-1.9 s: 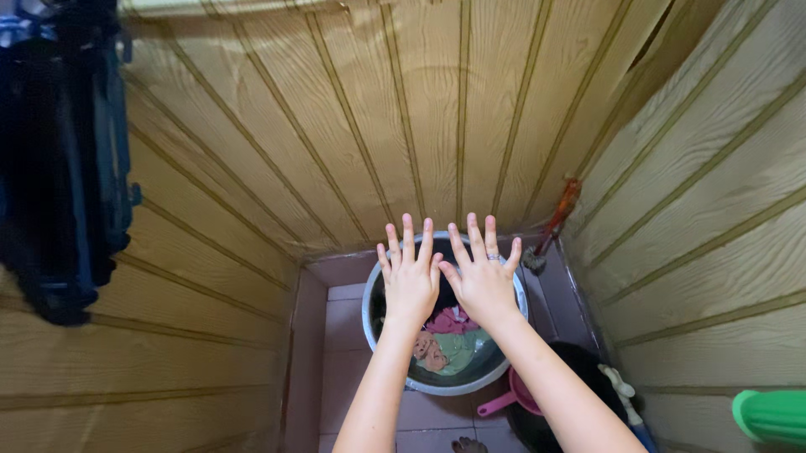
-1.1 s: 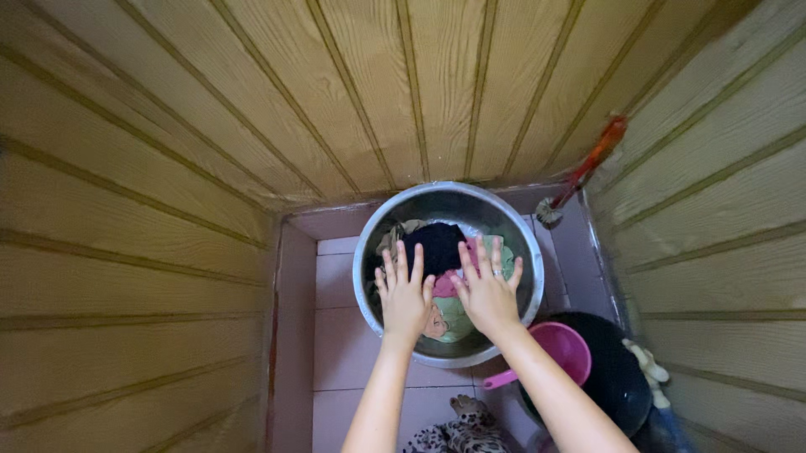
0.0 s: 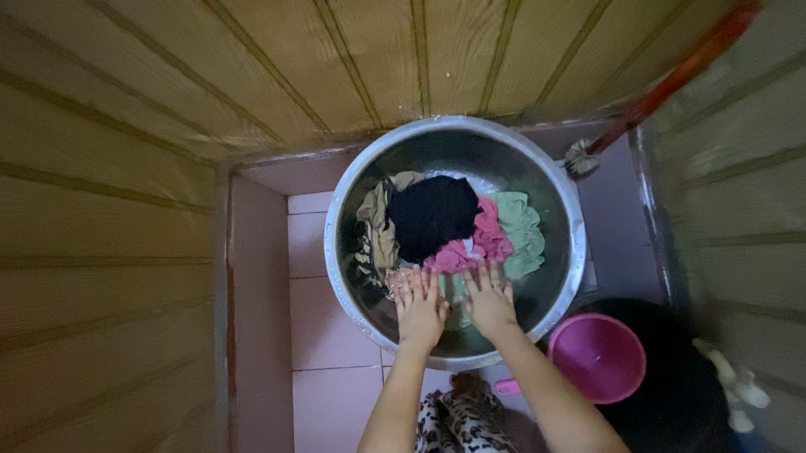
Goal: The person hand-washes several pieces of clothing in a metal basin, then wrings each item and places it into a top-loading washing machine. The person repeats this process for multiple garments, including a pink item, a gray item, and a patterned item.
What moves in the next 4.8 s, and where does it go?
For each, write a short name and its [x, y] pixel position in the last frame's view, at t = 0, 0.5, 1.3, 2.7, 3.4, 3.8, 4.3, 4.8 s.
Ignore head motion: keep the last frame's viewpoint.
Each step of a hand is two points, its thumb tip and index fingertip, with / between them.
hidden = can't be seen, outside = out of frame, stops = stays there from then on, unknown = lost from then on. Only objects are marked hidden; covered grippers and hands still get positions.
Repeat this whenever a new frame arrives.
pink and peach clothes: [453, 258] [453, 258] [444, 265] [433, 318] [456, 315] [477, 348] [441, 338] [433, 350]
left hand: [446, 303]/[433, 268] [443, 310]/[430, 288] [433, 305]/[429, 301] [449, 321]/[404, 290] [442, 329]/[426, 287] [473, 369]/[465, 307] [437, 325]/[410, 285] [394, 285]/[416, 287]
right hand: [464, 301]/[466, 270] [462, 307]/[461, 273] [461, 302]/[464, 287] [428, 357]/[422, 350] [521, 298]/[513, 290] [495, 285]/[458, 305] [472, 291]/[451, 292] [418, 354]/[449, 353]

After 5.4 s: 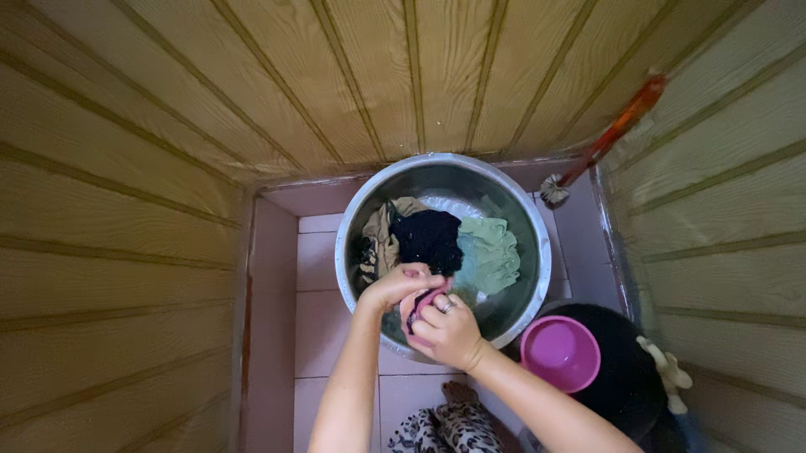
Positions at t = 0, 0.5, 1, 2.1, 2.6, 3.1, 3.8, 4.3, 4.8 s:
pink and peach clothes: [423, 305] [431, 306] [440, 310] [420, 314] [393, 314] [334, 343] [210, 429] outside outside
left hand: [440, 281]/[428, 286] [443, 294]/[427, 291] [444, 298]/[432, 294] [421, 280]/[408, 283] [380, 284]/[362, 278] [309, 319]/[306, 316] [170, 416]/[170, 410] outside outside
right hand: [413, 340]/[422, 331] [415, 342]/[416, 333] [425, 348]/[425, 341] [413, 348]/[415, 321] [384, 347]/[388, 288] [345, 371]/[315, 321] outside/[155, 435] outside outside

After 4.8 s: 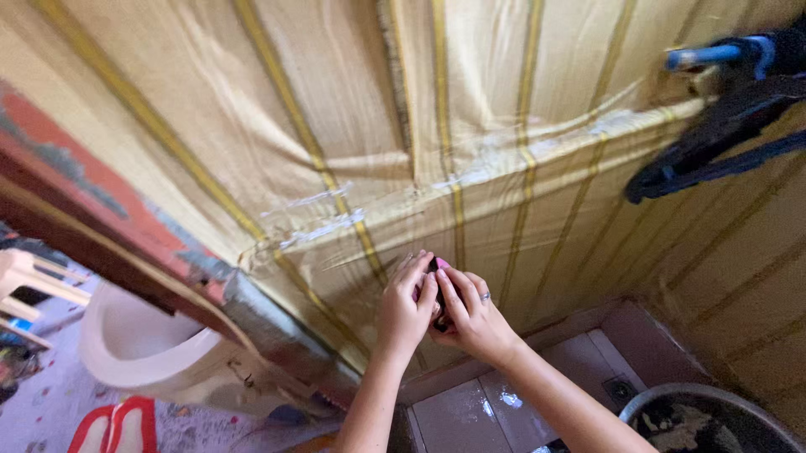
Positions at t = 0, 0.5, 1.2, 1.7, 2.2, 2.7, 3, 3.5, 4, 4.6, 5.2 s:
pink and peach clothes: [437, 297] [364, 313] [251, 369] [181, 389] [171, 359] [182, 322] [185, 311] [182, 329] stops
left hand: [430, 275]/[429, 256] [349, 295]/[345, 275] [223, 362]/[219, 340] [147, 384]/[144, 363] [149, 353]/[148, 337] [159, 323]/[161, 311] [165, 311]/[167, 300] [200, 314]/[192, 297] [215, 320]/[205, 303] [209, 320]/[199, 303] [203, 325]/[192, 306]
right hand: [434, 322]/[440, 273] [366, 341]/[357, 290] [263, 409]/[232, 353] [187, 430]/[153, 375] [186, 395]/[154, 346] [190, 357]/[172, 316] [184, 341]/[171, 308] [222, 330]/[206, 295] [224, 325]/[221, 296] [220, 327]/[222, 298] [213, 332]/[213, 303]

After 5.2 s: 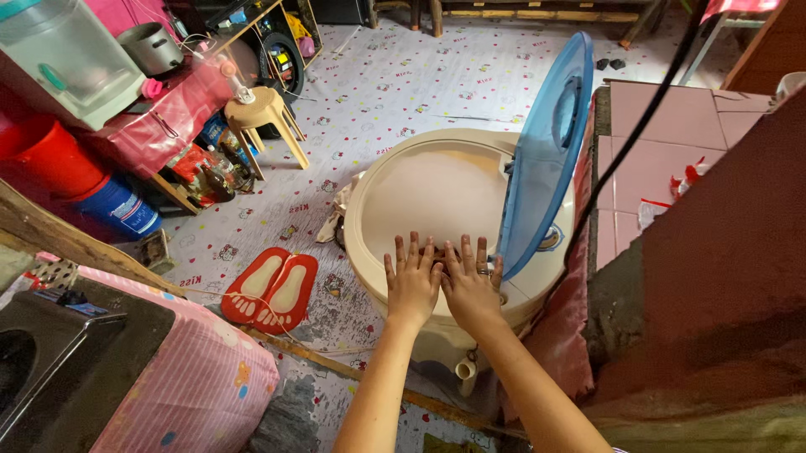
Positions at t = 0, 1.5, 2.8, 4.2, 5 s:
left hand: [440, 264]/[430, 238] [471, 299]/[465, 254] [724, 307]/[755, 247] outside outside
right hand: [442, 276]/[449, 244] [482, 317]/[486, 267] [731, 328]/[782, 264] outside outside

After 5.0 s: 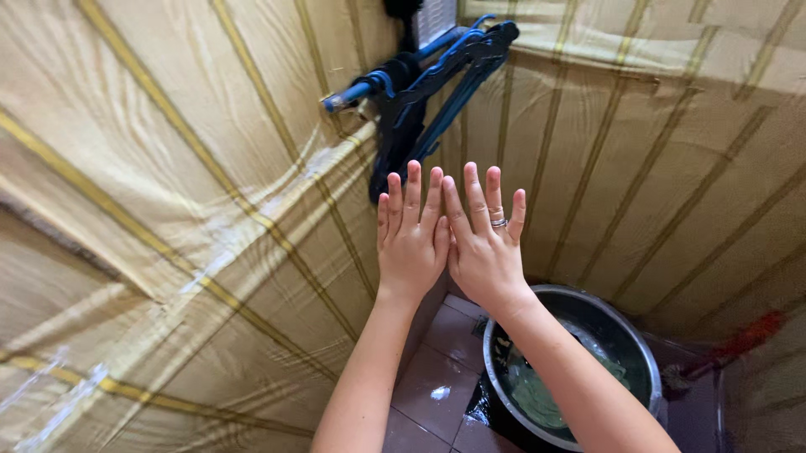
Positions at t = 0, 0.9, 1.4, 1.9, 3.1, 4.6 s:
tan patterned and black clothes: [504, 347] [504, 347] [504, 347] [504, 347] [504, 347] [524, 341]
left hand: [441, 216]/[434, 173] [577, 220]/[585, 176] [618, 237]/[632, 195] [608, 276]/[620, 239] [544, 369]/[549, 344] [490, 395]/[491, 378]
right hand: [450, 227]/[449, 180] [581, 229]/[597, 186] [621, 244]/[644, 205] [609, 283]/[628, 249] [544, 376]/[553, 350] [502, 416]/[510, 396]

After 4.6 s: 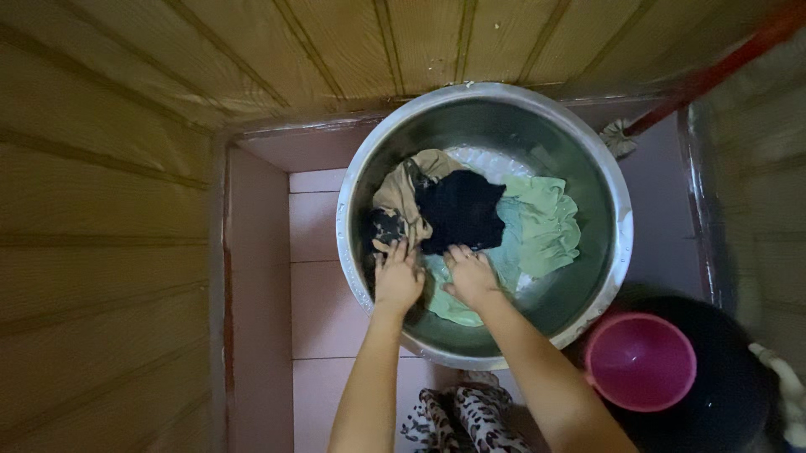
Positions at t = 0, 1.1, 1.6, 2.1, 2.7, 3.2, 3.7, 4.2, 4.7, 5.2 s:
tan patterned and black clothes: [436, 210] [452, 282] [455, 285] [463, 305] [475, 302] [480, 322] [471, 320] [488, 315] [476, 336] [471, 325]
left hand: [420, 271]/[412, 246] [472, 356]/[473, 343] [427, 348]/[389, 281] [441, 302]/[428, 267] [451, 300]/[437, 272] [471, 310]/[457, 284] [440, 293]/[454, 282] [425, 333]/[424, 274] [436, 324]/[458, 273] [437, 299]/[441, 284]
right hand: [446, 290]/[447, 255] [457, 340]/[464, 310] [453, 339]/[443, 322] [453, 408]/[440, 400] [544, 316]/[552, 295] [532, 284]/[485, 284] [518, 295]/[483, 294] [544, 289]/[512, 282] [514, 295]/[485, 297] [526, 310]/[493, 301]

